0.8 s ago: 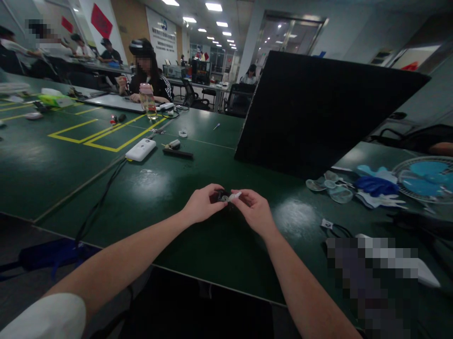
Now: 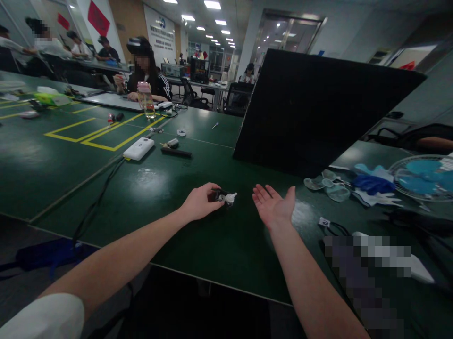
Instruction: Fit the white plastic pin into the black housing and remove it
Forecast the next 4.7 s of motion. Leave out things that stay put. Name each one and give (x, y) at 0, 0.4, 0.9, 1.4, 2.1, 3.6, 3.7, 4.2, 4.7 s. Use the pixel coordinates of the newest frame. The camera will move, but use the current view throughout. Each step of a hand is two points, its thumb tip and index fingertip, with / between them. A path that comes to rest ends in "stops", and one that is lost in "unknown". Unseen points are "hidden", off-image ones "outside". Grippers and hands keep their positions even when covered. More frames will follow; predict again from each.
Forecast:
black housing: (217, 196) (193, 180) (152, 172) (174, 167) (257, 201) (217, 197) (216, 195) (218, 198) (219, 198)
white plastic pin: (231, 198) (205, 184) (165, 178) (248, 208) (248, 208) (248, 208) (248, 208) (236, 195) (231, 200)
small round metal disc: (221, 198) (196, 182) hidden hidden hidden (219, 197) (218, 195) (220, 199) (222, 200)
left hand: (222, 203)/(221, 189) (196, 187)/(196, 173) (150, 175)/(158, 167) (175, 167)/(168, 160) (259, 208)/(255, 194) (218, 203)/(218, 189) (217, 202)/(216, 188) (219, 205)/(218, 191) (222, 205)/(220, 192)
right hand: (293, 186)/(265, 179) (292, 185)/(266, 179) (292, 185)/(266, 179) (293, 185)/(265, 178) (320, 191)/(287, 182) (250, 197)/(245, 191) (253, 206)/(247, 197) (237, 195)/(234, 191) (230, 201)/(228, 198)

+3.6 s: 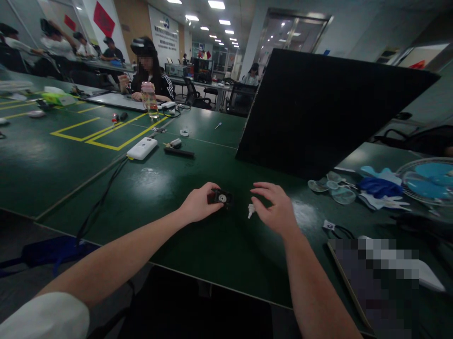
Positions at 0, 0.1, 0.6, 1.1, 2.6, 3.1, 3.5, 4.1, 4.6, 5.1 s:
black housing: (220, 198) (219, 196) (221, 199) (222, 199) (153, 171) (185, 169) (250, 199) (210, 180) (219, 201) (219, 197)
white plastic pin: (251, 210) (251, 210) (240, 197) (235, 201) (161, 178) hidden hidden hidden hidden (242, 197)
small round metal disc: (222, 198) (221, 196) (223, 200) (225, 201) hidden hidden hidden (228, 213) (226, 200) (222, 197)
left hand: (221, 204)/(221, 190) (220, 203)/(219, 189) (222, 206)/(221, 192) (225, 206)/(223, 193) (151, 175)/(159, 164) (187, 171)/(181, 162) (250, 205)/(248, 190) (211, 184)/(208, 171) (225, 211)/(226, 196) (221, 203)/(220, 189)
right hand: (253, 198)/(248, 192) (257, 207)/(250, 199) (240, 197)/(237, 192) (234, 202)/(231, 199) (302, 188)/(274, 183) (305, 189)/(276, 182) (326, 194)/(293, 184) (225, 217)/(223, 213) (229, 205)/(225, 204) (244, 206)/(244, 189)

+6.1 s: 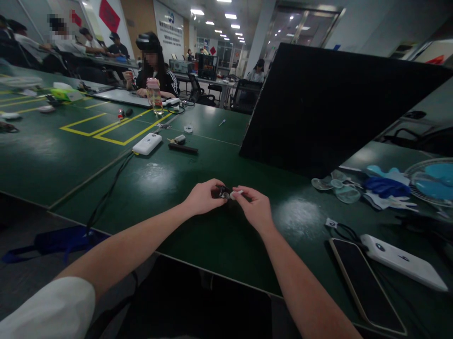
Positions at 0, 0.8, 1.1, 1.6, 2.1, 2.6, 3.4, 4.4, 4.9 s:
black housing: (222, 192) (224, 193) (211, 182) (160, 170) (169, 162) (244, 189) (205, 164) (221, 193) (224, 195)
white plastic pin: (234, 195) (236, 194) (223, 186) (168, 172) (173, 173) (173, 173) (173, 173) (218, 194) (245, 207)
small round metal disc: (225, 195) (228, 195) (213, 184) hidden hidden hidden (230, 200) (226, 193) (227, 196)
left hand: (226, 200)/(225, 187) (228, 201)/(227, 187) (214, 190)/(213, 176) (157, 170)/(165, 165) (170, 161)/(164, 155) (245, 195)/(243, 181) (207, 166)/(201, 156) (227, 203)/(227, 189) (223, 200)/(224, 188)
right hand: (235, 194)/(234, 189) (310, 189)/(278, 178) (310, 187)/(279, 178) (307, 185)/(276, 178) (310, 187)/(277, 178) (325, 192)/(289, 179) (234, 199)/(233, 191) (231, 193)/(228, 190) (247, 203)/(243, 198)

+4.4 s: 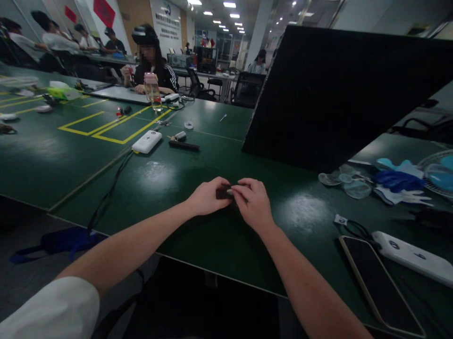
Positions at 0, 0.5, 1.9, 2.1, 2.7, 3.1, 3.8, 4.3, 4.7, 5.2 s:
black housing: (224, 192) (228, 194) (227, 194) (227, 194) (226, 193) (226, 194) (227, 195) (225, 193) (182, 175) (157, 163)
white plastic pin: (220, 192) (250, 205) (247, 189) (243, 194) (240, 196) (236, 195) (241, 198) (239, 195) (191, 178) (169, 173)
small round metal disc: (230, 192) (231, 195) (230, 196) (230, 196) (230, 195) (229, 195) (231, 197) (230, 194) (183, 176) hidden
left hand: (231, 202)/(231, 187) (227, 200)/(227, 186) (227, 201)/(228, 187) (228, 202)/(228, 188) (229, 201)/(229, 188) (230, 202)/(230, 188) (231, 203)/(231, 190) (231, 199)/(229, 186) (183, 182)/(186, 167) (156, 167)/(161, 156)
right hand: (235, 192)/(232, 189) (252, 202)/(248, 197) (248, 192)/(246, 184) (243, 197)/(240, 189) (241, 199)/(238, 193) (304, 179)/(274, 176) (244, 197)/(243, 192) (306, 185)/(280, 182) (308, 184)/(280, 180) (305, 182)/(277, 179)

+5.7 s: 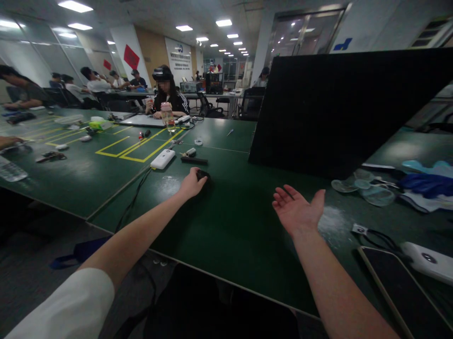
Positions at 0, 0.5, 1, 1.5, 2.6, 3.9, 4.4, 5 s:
black housing: (203, 176) (270, 205) (221, 184) (230, 191) (231, 195) (231, 198) (230, 199) (193, 183)
white plastic pin: (196, 192) (216, 201) (243, 213) (243, 213) (243, 213) (243, 197) (240, 200) (199, 186)
small round metal disc: hidden hidden (247, 204) (248, 203) (234, 196) (236, 200) (234, 201) (199, 192)
left hand: (206, 178)/(200, 170) (274, 213)/(271, 199) (222, 187)/(219, 175) (230, 197)/(228, 183) (233, 201)/(232, 189) (238, 204)/(235, 193) (232, 206)/(232, 193) (194, 190)/(197, 178)
right hand: (324, 192)/(290, 187) (342, 194)/(306, 188) (254, 208)/(243, 201) (249, 204)/(245, 201) (247, 214)/(242, 208) (279, 186)/(269, 183) (315, 190)/(284, 187) (318, 188)/(285, 185)

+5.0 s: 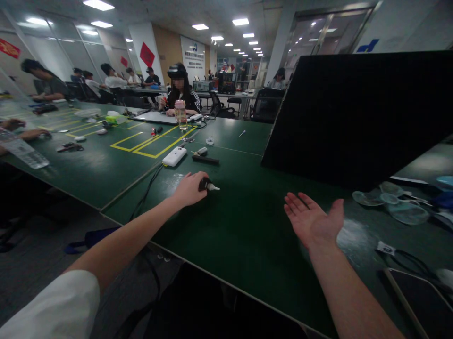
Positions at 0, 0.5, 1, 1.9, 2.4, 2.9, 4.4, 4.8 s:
black housing: (205, 184) (179, 173) (226, 182) (233, 190) (238, 196) (241, 202) (244, 205) (240, 203)
white plastic pin: (213, 187) (261, 222) (261, 222) (261, 222) (261, 222) (261, 222) (259, 203) (254, 203)
small round metal disc: (209, 193) (183, 184) (212, 196) (271, 220) (272, 206) (248, 203) (246, 212) (244, 208)
left hand: (205, 191)/(209, 178) (180, 177)/(177, 166) (227, 187)/(222, 176) (234, 193)/(232, 181) (237, 201)/(237, 188) (246, 210)/(245, 196) (248, 213)/(248, 200) (245, 211)/(244, 198)
right hand: (342, 200)/(302, 193) (339, 199)/(302, 192) (346, 201)/(306, 194) (273, 223)/(265, 216) (276, 208)/(272, 204) (251, 205)/(247, 204) (259, 209)/(256, 204) (297, 196)/(283, 191)

